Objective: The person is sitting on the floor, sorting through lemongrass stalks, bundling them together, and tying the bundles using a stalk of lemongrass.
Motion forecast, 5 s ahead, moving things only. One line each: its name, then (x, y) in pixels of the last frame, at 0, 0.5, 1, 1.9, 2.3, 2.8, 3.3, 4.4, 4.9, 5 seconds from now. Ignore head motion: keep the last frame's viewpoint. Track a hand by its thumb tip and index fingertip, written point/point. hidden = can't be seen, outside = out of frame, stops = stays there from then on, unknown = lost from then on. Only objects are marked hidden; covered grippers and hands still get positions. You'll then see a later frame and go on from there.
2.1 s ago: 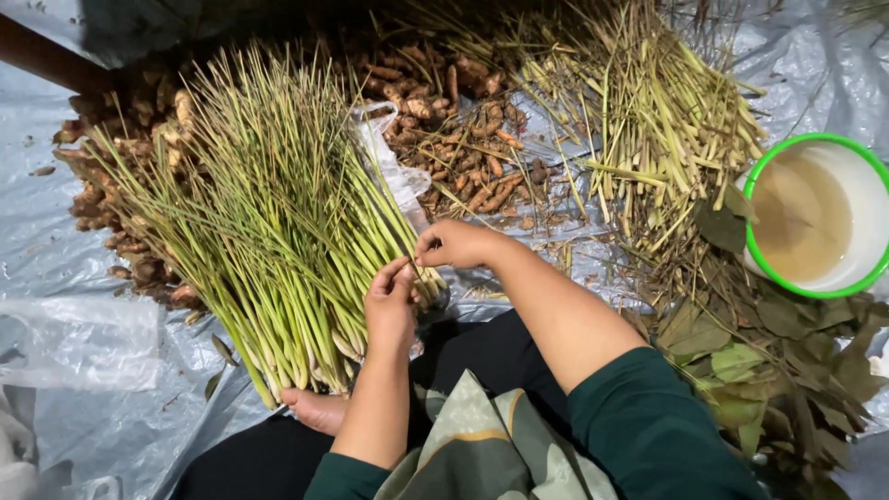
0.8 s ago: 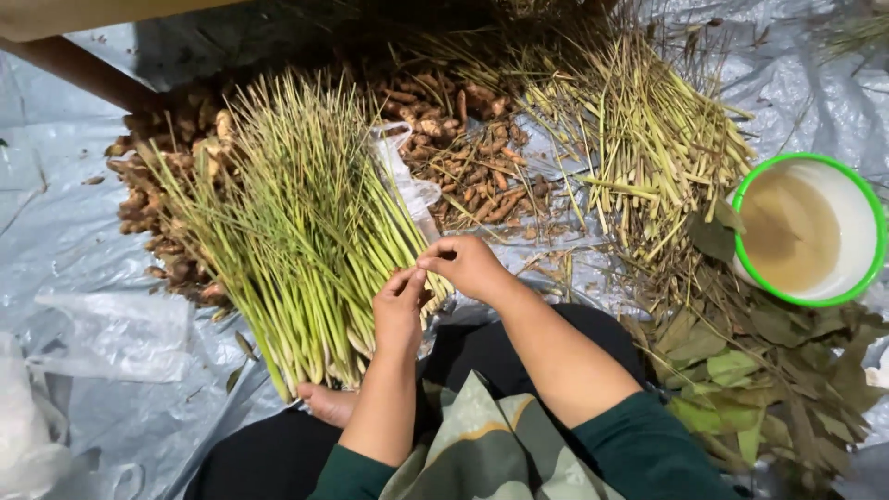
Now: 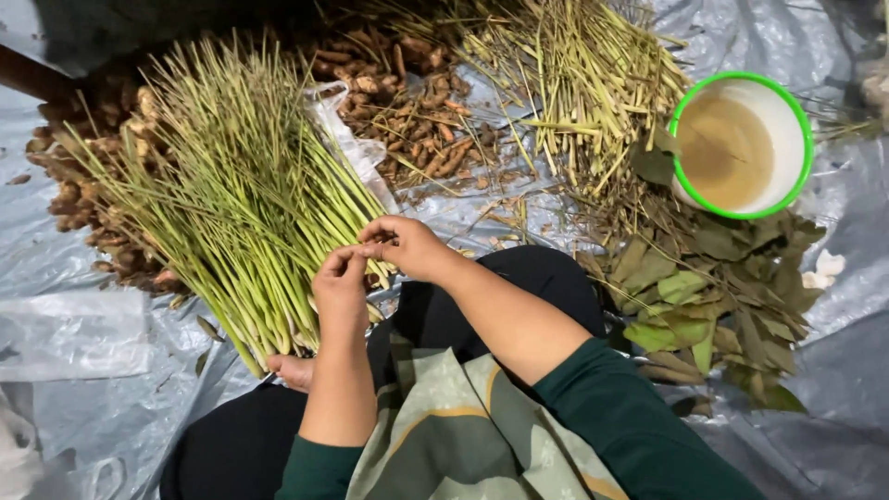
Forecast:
left hand: (364, 249)/(365, 248) (347, 249)/(355, 251) (356, 257)/(358, 257) (382, 282)/(365, 248) (386, 282)/(366, 248) (428, 254)/(426, 244) (439, 243)/(437, 236) (415, 164)/(410, 157) (385, 244)/(382, 241) (376, 250)/(375, 245)
right hand: (362, 254)/(362, 238) (361, 249)/(361, 246) (367, 238)/(363, 238) (379, 250)/(364, 225) (388, 273)/(369, 262) (437, 155)/(434, 138) (450, 154)/(438, 161) (426, 154)/(427, 154) (387, 234)/(393, 240) (381, 240)/(387, 252)

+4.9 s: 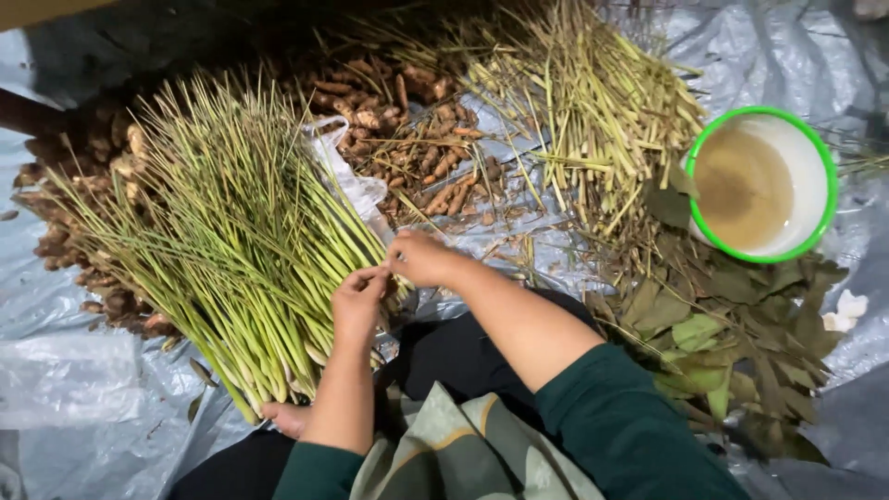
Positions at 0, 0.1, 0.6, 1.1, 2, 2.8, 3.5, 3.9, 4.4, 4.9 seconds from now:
red rubber band: hidden hidden hidden outside (348, 412) (367, 334) (380, 325) (459, 238) hidden hidden
left hand: (386, 274)/(382, 270) (376, 281)/(375, 276) (383, 310)/(377, 305) outside (350, 411)/(342, 402) (352, 336)/(345, 340) (379, 337)/(369, 331) (308, 340)/(303, 326) (197, 359)/(195, 354) (235, 367)/(243, 359)
right hand: (388, 262)/(394, 267) (382, 270)/(388, 282) (393, 284)/(391, 293) (324, 390)/(356, 344) (394, 384)/(419, 343) (375, 313)/(376, 312) (389, 321)/(384, 313) (467, 241)/(466, 236) (421, 265)/(418, 247) (386, 264)/(389, 250)

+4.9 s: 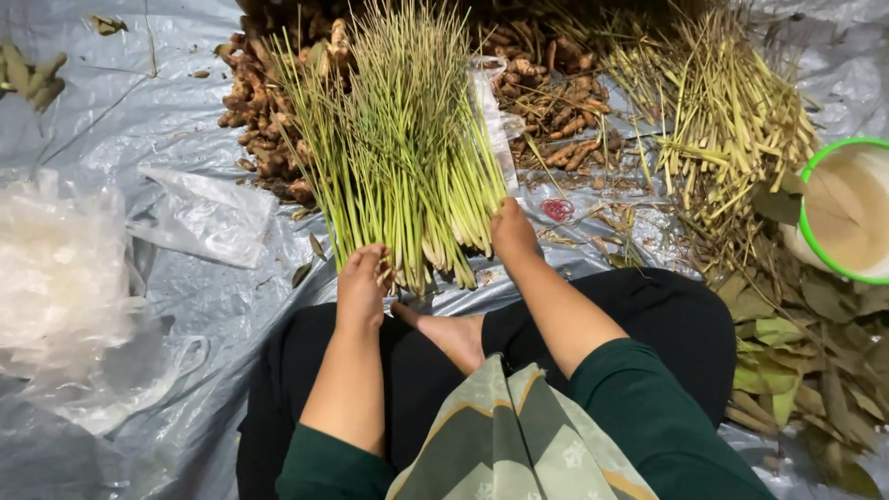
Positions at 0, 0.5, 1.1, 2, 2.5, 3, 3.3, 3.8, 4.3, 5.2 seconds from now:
bundle of lemongrass stalks: hidden (480, 163) (482, 163) (477, 166) (484, 156) (431, 232) (396, 332) (445, 351) (423, 363) (420, 372)
left hand: (375, 248)/(380, 246) (374, 245)/(383, 242) (381, 248)/(387, 244) (385, 245)/(391, 243) (387, 250)/(394, 246) (550, 340)/(553, 300) (484, 306)/(482, 305) (512, 361)/(486, 352) (475, 351)/(451, 338) (481, 342)/(458, 338)
right hand: (497, 216)/(501, 207) (494, 222)/(498, 207) (494, 216)/(506, 205) (481, 219)/(490, 215) (492, 215)/(505, 212) (516, 314)/(514, 309) (586, 266)/(555, 266) (505, 346)/(462, 300) (494, 281)/(472, 298) (481, 308)/(477, 318)

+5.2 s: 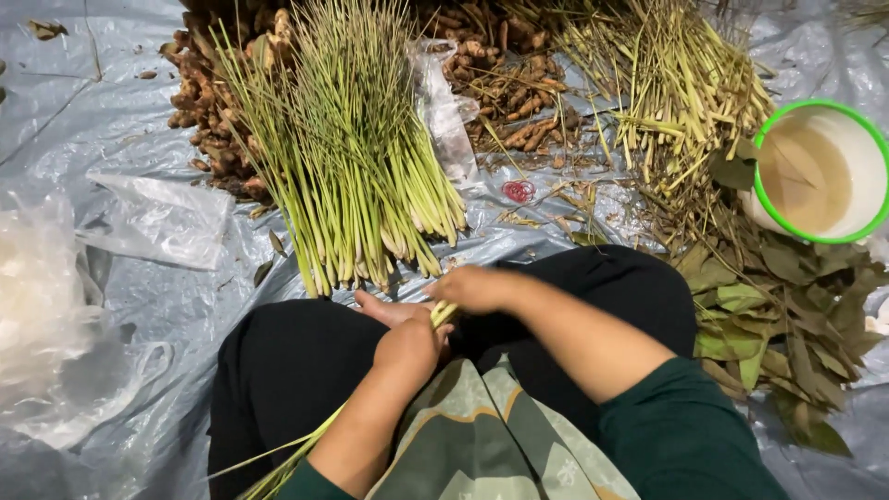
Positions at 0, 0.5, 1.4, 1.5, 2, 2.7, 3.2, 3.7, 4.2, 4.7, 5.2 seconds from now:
bundle of lemongrass stalks: (389, 364) (379, 328) (383, 326) (383, 327) (379, 328) (379, 331) (387, 344) (401, 343) (362, 327) (392, 339) (341, 392)
red rubber band: hidden hidden hidden hidden (519, 190) (439, 295) (454, 290) (439, 321) (404, 336) (423, 321) (434, 308)
left hand: (448, 330)/(427, 329) (419, 311)/(409, 311) (422, 313)/(412, 317) (423, 312)/(412, 317) (420, 312)/(410, 315) (422, 323)/(410, 312) (431, 344)/(424, 325) (463, 354)/(437, 300) (397, 302)/(392, 313) (432, 330)/(412, 315) (435, 347)/(418, 326)
right hand: (443, 296)/(442, 307) (529, 185)/(527, 182) (525, 187)/(524, 190) (526, 185)/(525, 188) (523, 187)/(522, 189) (459, 286)/(459, 293) (483, 303)/(461, 237) (427, 341)/(449, 285) (441, 363)/(427, 344) (465, 299)/(457, 260) (435, 341)/(430, 316)

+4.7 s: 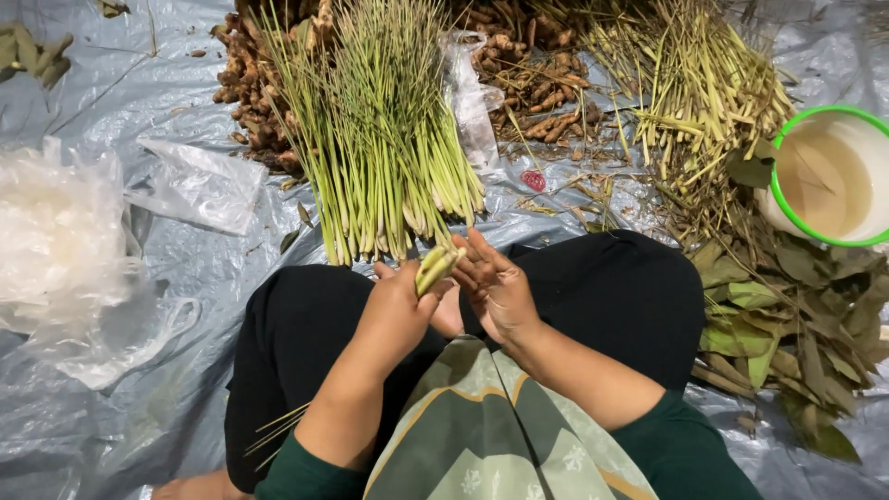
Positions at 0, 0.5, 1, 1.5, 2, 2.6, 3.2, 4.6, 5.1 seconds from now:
bundle of lemongrass stalks: (407, 299) (355, 346) (374, 176) (377, 215) (380, 216) (393, 210) (379, 145) hidden hidden
red rubber band: (438, 285) (449, 274) (460, 264) (436, 303) hidden hidden hidden hidden hidden
left hand: (446, 293)/(428, 279) (447, 316)/(432, 295) (436, 249)/(434, 264) (387, 232)/(408, 262) (391, 219)/(407, 254) (403, 207)/(417, 219) (345, 198)/(388, 187) (383, 199)/(392, 199) (362, 195)/(375, 197)
right hand: (479, 265)/(474, 232) (447, 303)/(445, 280) (443, 307)/(441, 301) (437, 277)/(429, 302) (436, 300)/(433, 307) (450, 292)/(448, 303) (462, 253)/(450, 234) (513, 62)/(512, 9) (488, 218)/(494, 205)

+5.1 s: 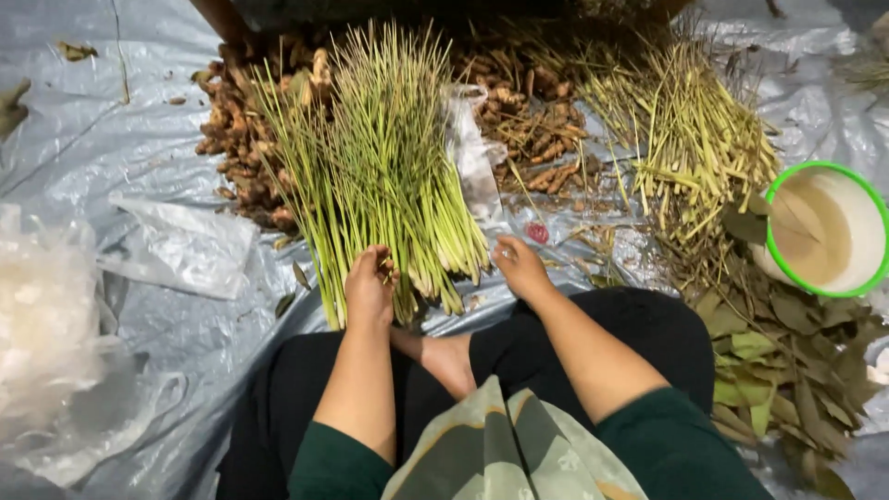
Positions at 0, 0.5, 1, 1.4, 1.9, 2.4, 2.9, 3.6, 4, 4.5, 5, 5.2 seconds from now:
bundle of lemongrass stalks: hidden hidden (453, 191) (454, 194) (462, 196) (511, 165) (381, 403) (425, 432) (428, 427) (417, 430) (390, 428) (291, 417)
single lemongrass stalk: hidden hidden hidden hidden hidden hidden hidden hidden hidden (431, 431) (450, 387) (538, 248)
left hand: (368, 249)/(382, 250) (380, 247)/(390, 244) (386, 248)/(397, 245) (388, 248)/(397, 244) (391, 246)/(399, 242) (442, 273)/(435, 253) (468, 365)/(442, 339) (490, 390)/(468, 391) (477, 371)/(466, 375) (458, 356)/(459, 373) (437, 362)/(425, 366) (371, 372)/(336, 357)
right hand: (490, 255)/(495, 240) (462, 250)/(472, 215) (465, 240)/(472, 227) (462, 246)/(471, 232) (472, 235)/(471, 233) (527, 284)/(530, 275) (527, 338)/(498, 290) (464, 345)/(425, 319) (460, 343)/(461, 317) (467, 367)/(468, 343) (514, 301)/(511, 273) (644, 223)/(643, 214)

